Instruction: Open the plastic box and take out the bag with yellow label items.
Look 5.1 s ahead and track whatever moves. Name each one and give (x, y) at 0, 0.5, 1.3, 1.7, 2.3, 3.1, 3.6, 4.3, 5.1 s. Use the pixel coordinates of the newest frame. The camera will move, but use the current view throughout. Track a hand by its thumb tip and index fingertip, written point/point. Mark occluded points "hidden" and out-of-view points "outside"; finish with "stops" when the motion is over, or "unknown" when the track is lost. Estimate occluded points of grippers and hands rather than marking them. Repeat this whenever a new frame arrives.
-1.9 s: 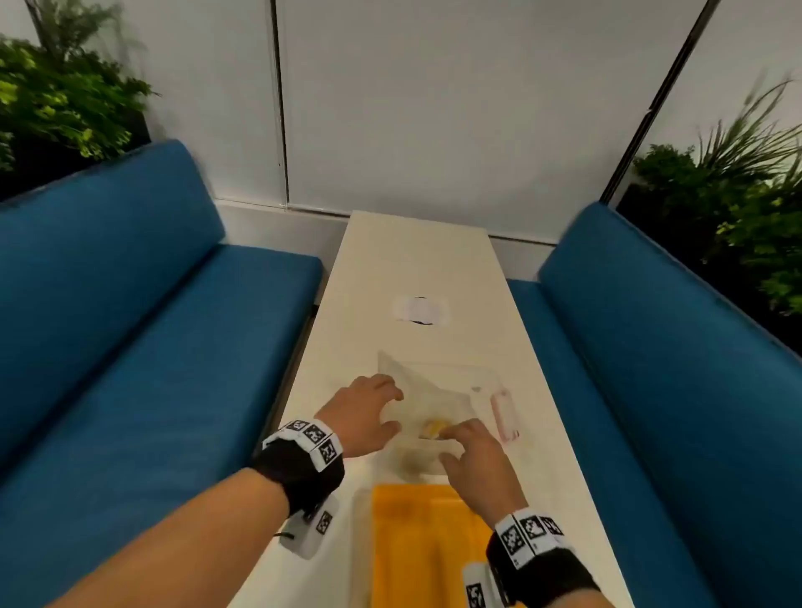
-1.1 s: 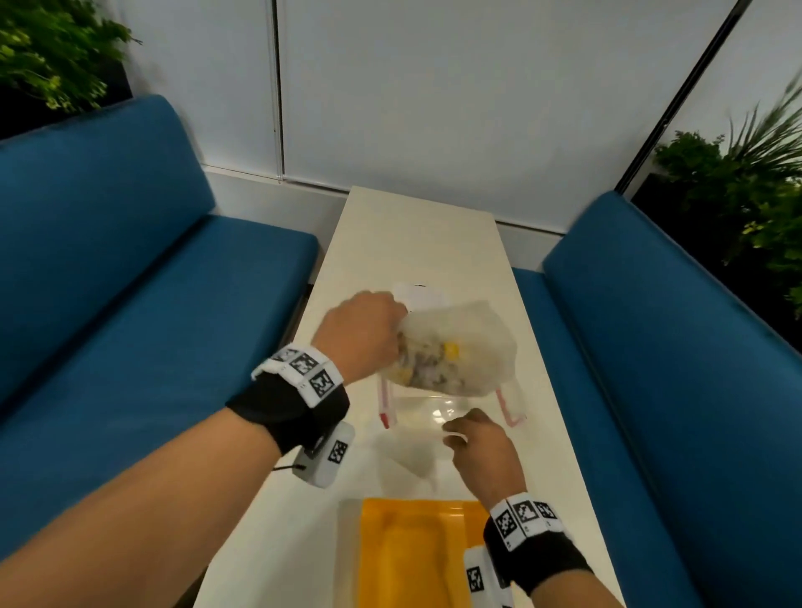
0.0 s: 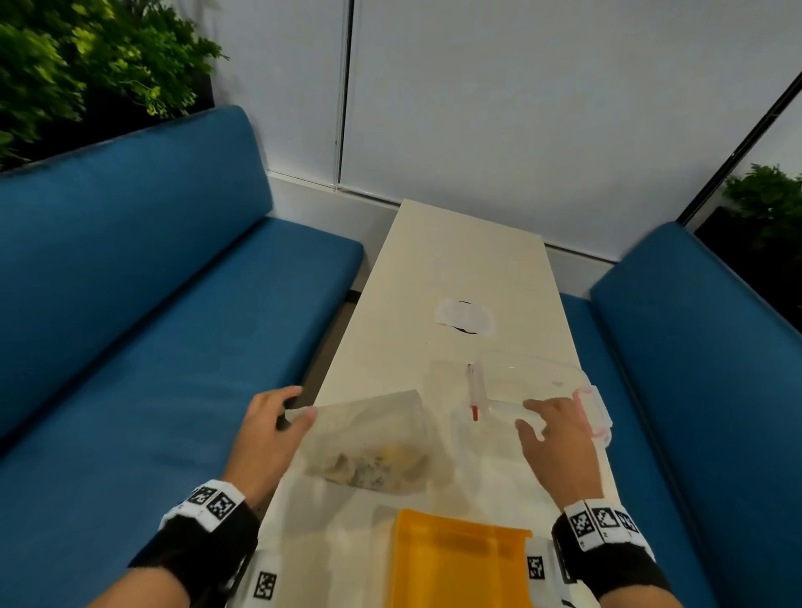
translucent plastic bag of tea bags: (372, 445) (351, 444) (365, 475) (363, 481) (348, 475) (361, 460) (351, 466) (351, 461) (352, 437)
left hand: (316, 407)/(305, 388) (318, 399)/(327, 391) (283, 438)/(281, 439) (268, 439)/(272, 442) (289, 416)/(286, 443) (322, 467)/(348, 465) (302, 453)/(318, 446) (305, 438)/(313, 451) (354, 472)/(363, 431)
right hand: (520, 422)/(523, 406) (362, 399)/(357, 374) (466, 442)/(468, 443) (472, 465)/(478, 458) (430, 451)/(430, 450) (449, 484)/(438, 481) (420, 478)/(409, 465) (409, 426)/(392, 442) (399, 430)/(399, 434)

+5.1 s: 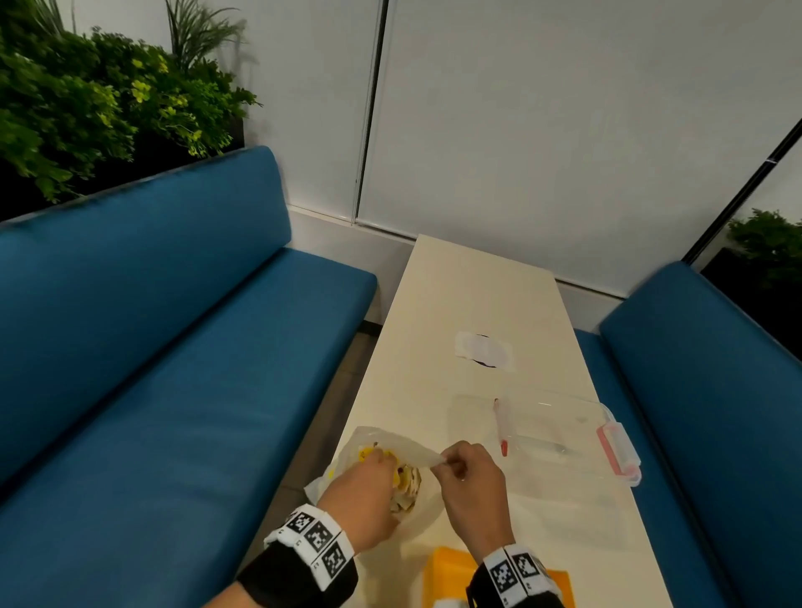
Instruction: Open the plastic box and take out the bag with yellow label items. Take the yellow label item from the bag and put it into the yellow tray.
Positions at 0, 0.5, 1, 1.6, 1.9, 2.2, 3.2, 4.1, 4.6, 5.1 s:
translucent plastic bag of tea bags: (391, 469) (404, 467) (403, 471) (403, 473) (412, 474) (414, 487) (389, 496) stops
bunch of yellow-label tea bags: hidden hidden hidden hidden hidden (398, 457) (365, 546) (390, 547) (383, 539) (350, 570)
yellow-label tea bag: hidden hidden hidden hidden hidden hidden hidden hidden (419, 541) (458, 580)
left hand: (391, 505)/(397, 463) (429, 475)/(413, 484) (414, 471)/(412, 482) (413, 481)/(418, 478) (398, 473)/(428, 466) (405, 458)/(418, 445) (371, 513)/(373, 486) (390, 498)/(397, 486) (394, 514)/(391, 485) (369, 565)/(369, 517)
right hand: (436, 462)/(438, 466) (451, 459)/(447, 459) (447, 461)/(445, 464) (454, 456)/(451, 456) (450, 452)/(450, 455) (445, 449)/(452, 461) (455, 568)/(446, 561) (396, 550)/(389, 516) (414, 542)/(407, 527) (444, 576)/(450, 575)

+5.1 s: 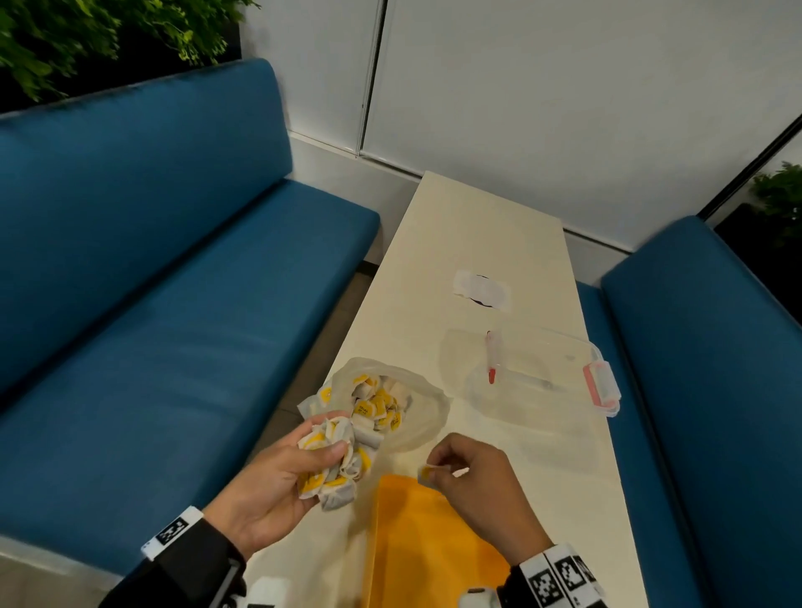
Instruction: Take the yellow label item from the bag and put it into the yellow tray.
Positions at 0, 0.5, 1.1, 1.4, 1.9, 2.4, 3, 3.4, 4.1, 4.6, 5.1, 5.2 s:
bunch of yellow-label tea bags: (337, 460) (355, 557) (357, 561) (359, 560) (353, 523) (362, 515) (342, 519) (323, 527) (325, 533) (330, 533) (340, 530) (336, 531)
yellow-label tea bag: (436, 474) (399, 506) (392, 486) (391, 486) stops
yellow-label tea bag: hidden hidden hidden hidden hidden (393, 498) (387, 502) (371, 495) (379, 478) (381, 475) (372, 475) (373, 472)
left hand: (355, 454)/(358, 420) (371, 575)/(386, 528) (374, 576)/(387, 532) (374, 575)/(385, 533) (365, 527)/(380, 493) (375, 512)/(387, 483) (357, 519)/(367, 483) (336, 526)/(345, 489) (337, 532)/(346, 497) (362, 507)/(351, 500) (367, 504)/(368, 491) (362, 498)/(362, 490)
right hand: (424, 474)/(429, 472) (415, 491)/(400, 494) (391, 478)/(394, 480) (391, 471)/(396, 466) (409, 483)/(409, 483) (390, 513)/(401, 523) (404, 510)/(393, 499) (401, 510)/(390, 486) (402, 468)/(397, 463) (399, 462)/(394, 456) (382, 462)/(376, 457) (386, 459)/(377, 454)

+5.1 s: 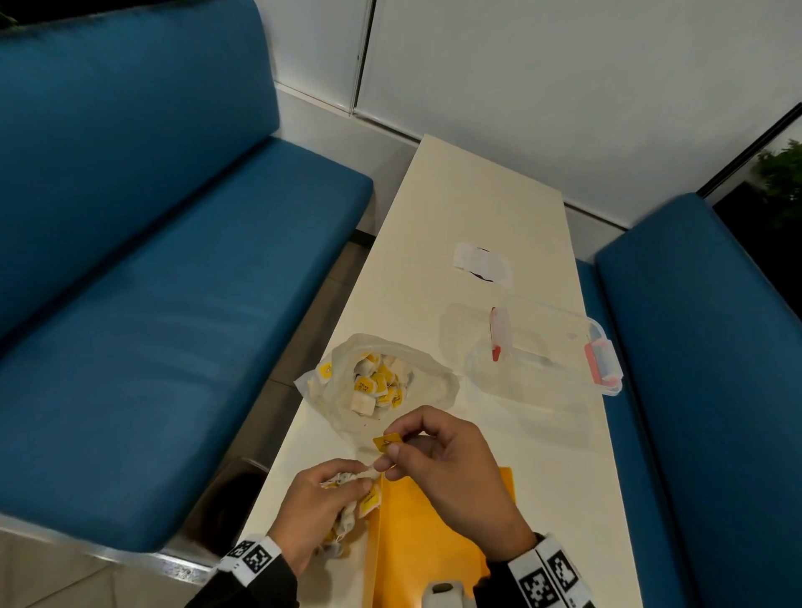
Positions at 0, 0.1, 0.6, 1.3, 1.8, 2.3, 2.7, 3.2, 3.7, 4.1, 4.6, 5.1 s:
bunch of yellow-label tea bags: (345, 510) (340, 512) (334, 517) (342, 526) (346, 523) (348, 521) (336, 507) (356, 498) (353, 497) (323, 506) (334, 502) (321, 517)
yellow-label tea bag: (380, 458) (380, 454) (373, 471) (389, 481) (389, 495) (395, 493) (404, 502) (395, 482) stops
yellow-label tea bag: hidden hidden hidden hidden hidden hidden hidden hidden hidden (358, 493) (385, 473) (412, 502)
left hand: (372, 484)/(373, 470) (366, 478)/(366, 470) (365, 483)/(370, 478) (380, 498)/(383, 496) (393, 513)/(388, 503) (389, 508)/(388, 499) (375, 486)/(367, 487) (390, 516)/(376, 498) (388, 514)/(376, 497) (353, 462)/(357, 469) (359, 454)/(364, 458) (367, 481)/(356, 492)
right hand: (393, 447)/(388, 442) (398, 443)/(388, 438) (393, 468)/(388, 463) (408, 468)/(390, 470) (394, 482)/(380, 468) (401, 495)/(403, 492) (413, 503)/(412, 500) (398, 477)/(389, 478) (395, 465)/(395, 471) (403, 481)/(404, 488) (382, 486)/(397, 489) (428, 510)/(431, 513)

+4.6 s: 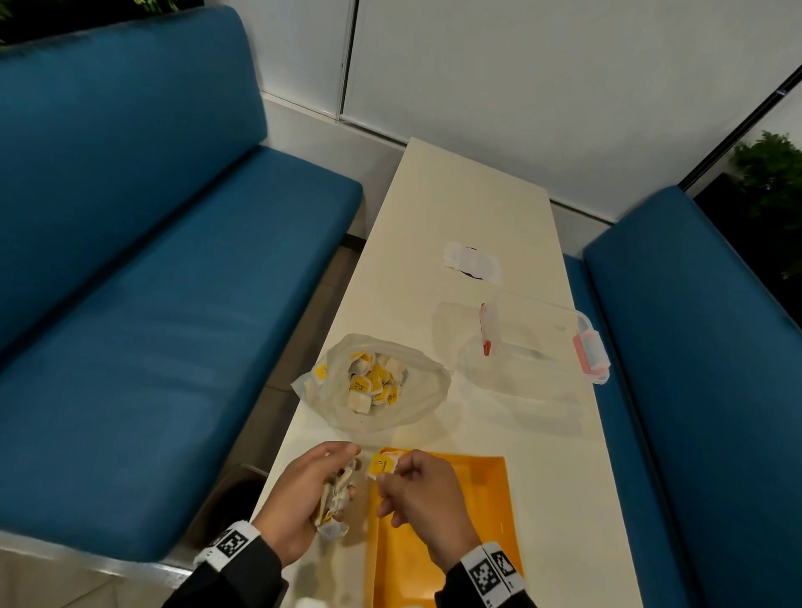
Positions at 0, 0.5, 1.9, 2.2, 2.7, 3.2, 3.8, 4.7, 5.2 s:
bunch of yellow-label tea bags: (335, 496) (322, 511) (354, 486) (355, 484) (351, 480) (339, 480) (345, 469) (329, 458) (317, 458)
yellow-label tea bag: (382, 466) (409, 493) (390, 483) (389, 482) (389, 480) hidden hidden hidden (387, 482)
yellow-label tea bag: hidden hidden hidden hidden hidden (341, 509) (350, 501) (366, 508) (438, 498)
left hand: (357, 449)/(362, 454) (365, 474)/(355, 486) (394, 500)/(377, 485) (390, 498)/(376, 483) (388, 490)/(377, 483) (355, 436)/(361, 445) (352, 429)/(356, 434) (348, 440)/(337, 415) (335, 441)/(328, 419)
right hand: (380, 479)/(395, 481) (426, 500)/(428, 502) (399, 497)/(391, 494) (394, 486)/(394, 479) (390, 476)/(390, 479) (361, 497)/(367, 485) (351, 499)/(372, 486) (373, 504)/(379, 506) (433, 492)/(450, 499)

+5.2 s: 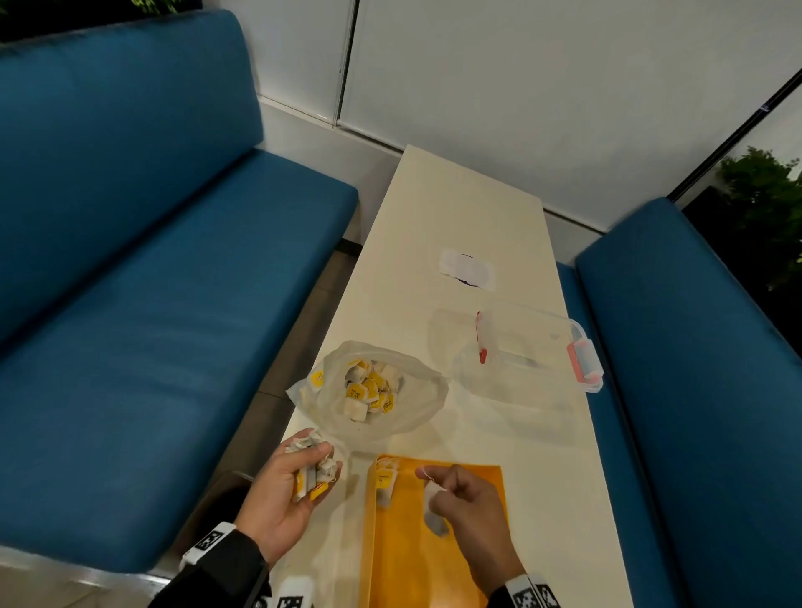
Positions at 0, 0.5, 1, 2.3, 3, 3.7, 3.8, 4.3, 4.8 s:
bunch of yellow-label tea bags: (313, 468) (324, 481) (335, 497) (351, 501) (341, 489) (341, 489) (339, 495) stops
yellow-label tea bag: (435, 508) (421, 507) (412, 520) (385, 494) hidden hidden hidden hidden hidden
yellow-label tea bag: hidden hidden hidden hidden hidden (354, 477) (357, 482) (377, 470) (372, 474)
left hand: (332, 450)/(324, 427) (341, 464)/(336, 442) (356, 479)/(351, 463) (384, 517)/(367, 483) (351, 457)/(357, 463) (348, 459)/(354, 464) (351, 462)/(359, 467) (358, 466)/(365, 467) (362, 461)/(366, 461)
right hand: (430, 502)/(447, 509) (426, 508)/(415, 492) (418, 513)/(422, 512) (388, 488)/(391, 488) (367, 518)/(354, 495) (361, 508)/(359, 504) (367, 497)/(365, 496) (388, 466)/(393, 455) (377, 471)/(377, 466)

